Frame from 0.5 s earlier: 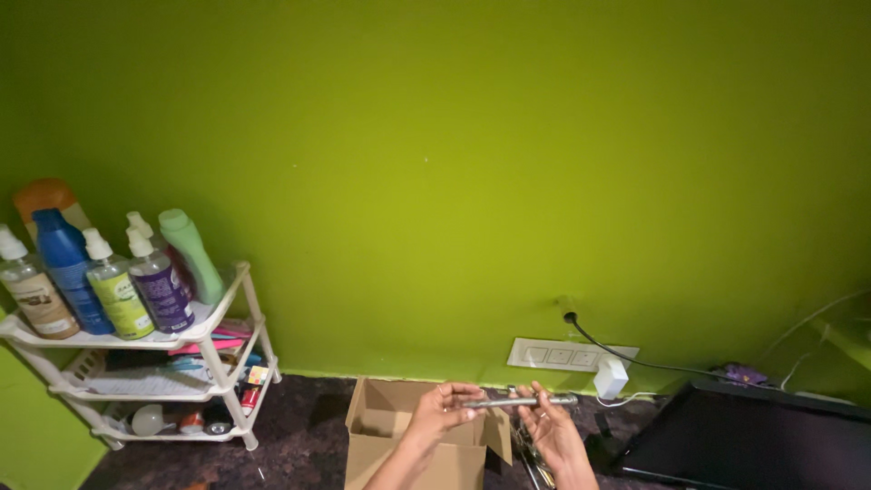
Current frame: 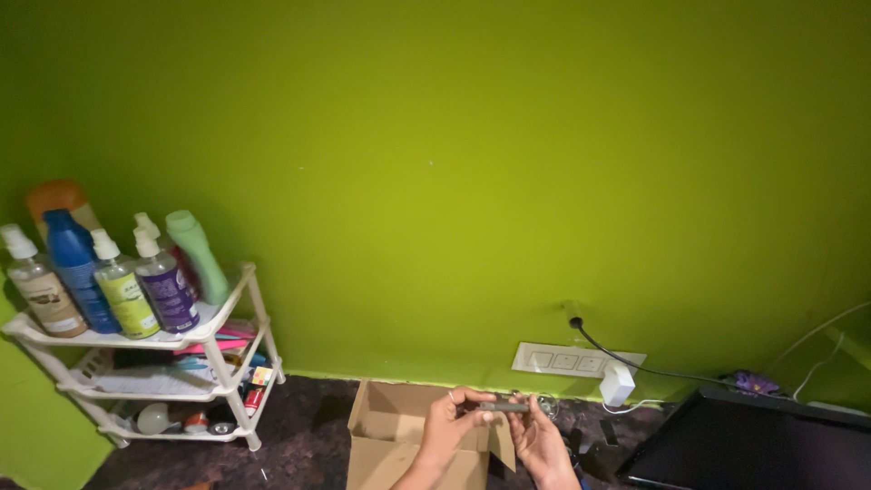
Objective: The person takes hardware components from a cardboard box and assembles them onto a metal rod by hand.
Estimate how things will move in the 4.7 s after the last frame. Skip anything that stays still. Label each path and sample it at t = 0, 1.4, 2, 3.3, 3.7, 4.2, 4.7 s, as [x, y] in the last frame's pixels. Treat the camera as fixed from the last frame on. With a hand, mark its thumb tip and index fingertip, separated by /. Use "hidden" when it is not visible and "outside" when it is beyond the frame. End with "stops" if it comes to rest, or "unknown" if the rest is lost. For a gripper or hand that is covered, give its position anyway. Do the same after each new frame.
silver metal rod: [504, 406] [514, 420] [516, 399] [530, 412] [494, 404] [517, 399] [523, 439]
open cardboard box: [416, 436] [416, 436] [416, 436] [423, 433] [420, 424] [426, 433] [434, 449]
left hand: [487, 414]/[489, 400] [493, 448]/[491, 438] [507, 459]/[502, 447] [481, 462]/[481, 456] [436, 482]/[436, 480] [394, 466]/[400, 451] [374, 441]/[378, 429]
right hand: [537, 399]/[520, 398] [500, 420]/[501, 418] [506, 410]/[506, 415] [517, 422]/[515, 418] [486, 414]/[491, 419] [509, 409]/[511, 411] [512, 461]/[521, 453]

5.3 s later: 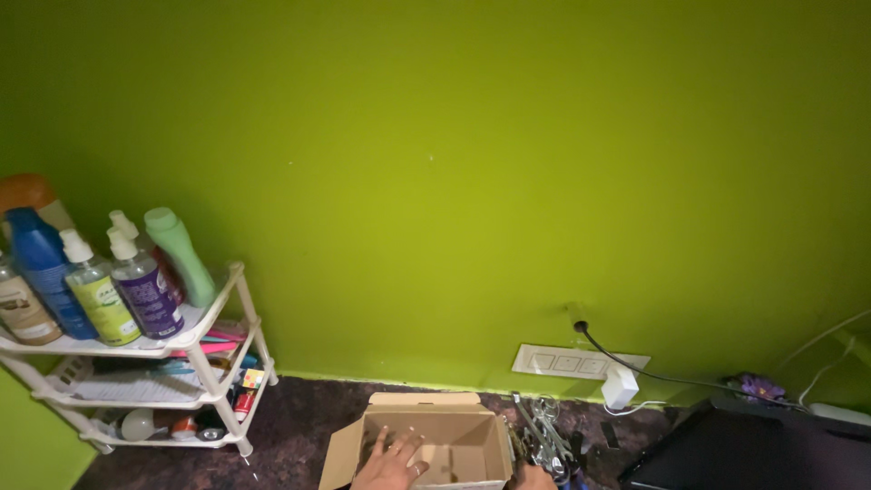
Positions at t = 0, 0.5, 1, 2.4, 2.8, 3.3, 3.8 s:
black-handled screwdriver: [576, 444] [576, 444] hidden [583, 442] [583, 446] [563, 451] [537, 440]
left hand: [421, 479]/[426, 464] [417, 488]/[419, 464] outside/[419, 468] [425, 488]/[418, 466] [457, 465]/[448, 452] [516, 419]/[520, 400] [498, 408]/[502, 399]
right hand: [507, 469]/[513, 444] [503, 462]/[514, 448] [572, 439]/[580, 441] [576, 436]/[579, 459] [578, 446]/[580, 458] [568, 460]/[565, 457] [553, 460]/[552, 452]

